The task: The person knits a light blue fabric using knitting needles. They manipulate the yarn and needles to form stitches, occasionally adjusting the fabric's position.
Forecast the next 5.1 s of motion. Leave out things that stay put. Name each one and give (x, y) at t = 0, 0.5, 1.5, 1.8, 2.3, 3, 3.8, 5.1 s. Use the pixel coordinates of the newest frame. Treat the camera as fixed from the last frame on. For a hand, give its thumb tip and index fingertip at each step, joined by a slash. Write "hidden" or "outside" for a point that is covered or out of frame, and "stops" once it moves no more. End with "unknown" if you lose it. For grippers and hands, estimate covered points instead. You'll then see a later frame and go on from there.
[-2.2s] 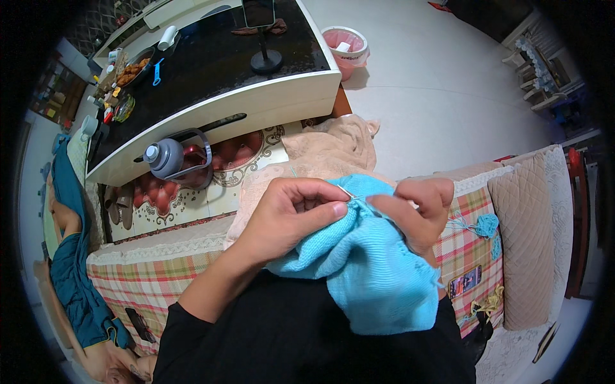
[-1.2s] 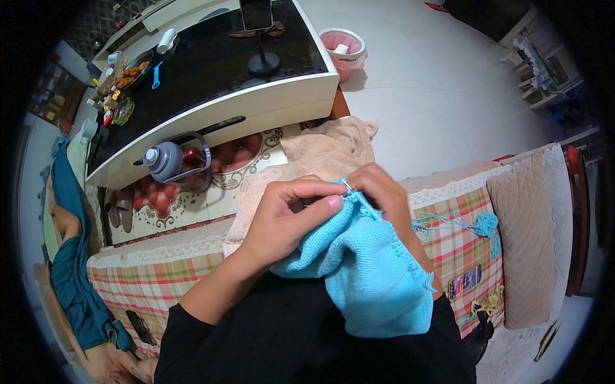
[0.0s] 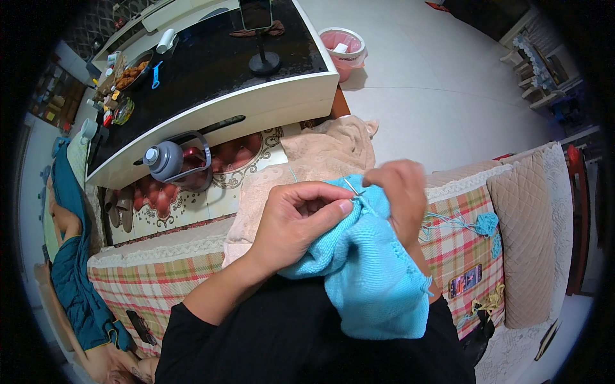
metal knitting needle: (356, 196) (344, 186) (348, 197) (345, 196) (337, 186) (343, 187) (346, 188) (351, 204)
left hand: (345, 205)/(351, 194) (337, 199)/(345, 189) (341, 209)/(346, 202) (341, 206)/(347, 200) (333, 197)/(334, 189) (331, 204)/(344, 188) (339, 197)/(349, 186) (345, 212)/(352, 202)
right hand: (353, 200)/(363, 182) (352, 219)/(357, 198) (358, 213)/(365, 192) (353, 212)/(360, 185) (361, 228)/(365, 202) (350, 212)/(356, 188) (356, 228)/(368, 208) (354, 224)/(362, 206)

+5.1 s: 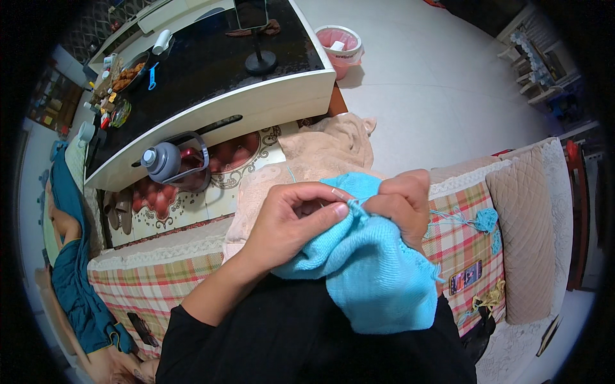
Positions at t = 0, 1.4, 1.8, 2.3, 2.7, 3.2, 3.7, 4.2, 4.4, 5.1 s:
metal knitting needle: (348, 203) (348, 197) (349, 199) (351, 209) (342, 192) (345, 196) (353, 194) (345, 184) (345, 181) (352, 195)
metal knitting needle: (356, 205) (359, 211) (359, 212) (357, 204) (356, 212) (361, 200) (367, 191) (359, 203) stops
left hand: (342, 211)/(349, 200) (336, 210)/(343, 199) (337, 213)/(344, 201) (342, 217)/(348, 205) (332, 198)/(339, 194) (339, 206)/(347, 195) (343, 206)/(349, 191) (338, 195)/(347, 184) (336, 193)/(344, 183) (342, 206)/(347, 195)
right hand: (351, 222)/(359, 204) (356, 236)/(364, 207) (356, 233)/(363, 207) (343, 213)/(348, 183) (358, 229)/(362, 205) (345, 209)/(350, 192) (356, 205)/(367, 195) (353, 226)/(365, 207) (353, 224)/(365, 205) (347, 210)/(352, 186)

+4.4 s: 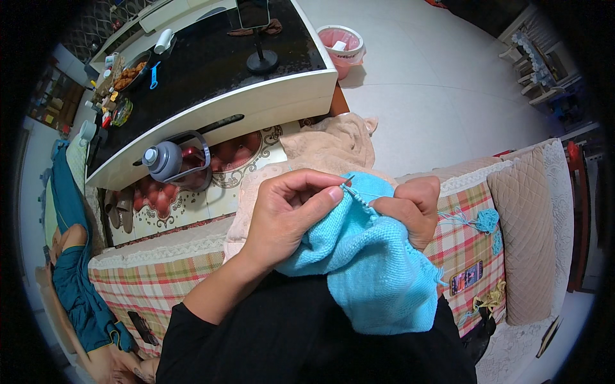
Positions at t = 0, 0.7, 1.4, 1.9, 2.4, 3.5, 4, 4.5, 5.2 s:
metal knitting needle: (347, 180) (354, 194) (354, 201) (346, 188) (352, 199) (355, 202) (348, 194) (357, 195) (354, 193)
metal knitting needle: (361, 202) (363, 202) (361, 199) (358, 203) (359, 205) (362, 205) (362, 192) (373, 192) (366, 197)
left hand: (338, 192)/(346, 182) (344, 205)/(349, 194) (347, 212)/(350, 201) (336, 200)/(345, 193) (340, 213)/(346, 203) (346, 211)/(349, 201) (340, 204)/(347, 192) (345, 207)/(353, 197) (345, 202)/(353, 193)
right hand: (355, 223)/(367, 204) (349, 209)/(354, 185) (353, 204)/(358, 189) (360, 229)/(369, 200) (356, 229)/(365, 204) (344, 205)/(349, 187) (353, 206)/(362, 191) (356, 213)/(375, 197) (356, 217)/(368, 199)

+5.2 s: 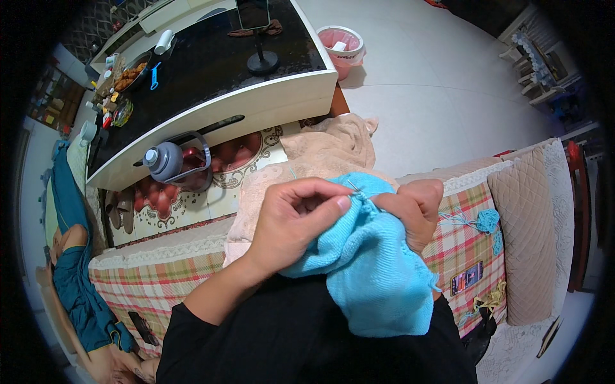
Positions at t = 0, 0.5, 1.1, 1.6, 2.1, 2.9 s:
light blue knitted fabric: (367, 257) (365, 255) (365, 257) (356, 249) (355, 263) (320, 256)
metal knitting needle: (365, 197) (359, 200) (365, 202) (307, 167) (309, 193) hidden
left hand: (344, 203)/(352, 194) (336, 197)/(342, 187) (347, 203)/(355, 193) (311, 174)/(315, 179) (313, 208)/(319, 205) (204, 200)/(225, 203)
right hand: (355, 218)/(368, 199) (354, 216)/(364, 192) (355, 217)/(367, 203) (390, 232)/(385, 206) (374, 267)/(365, 253) (346, 251)/(342, 222)

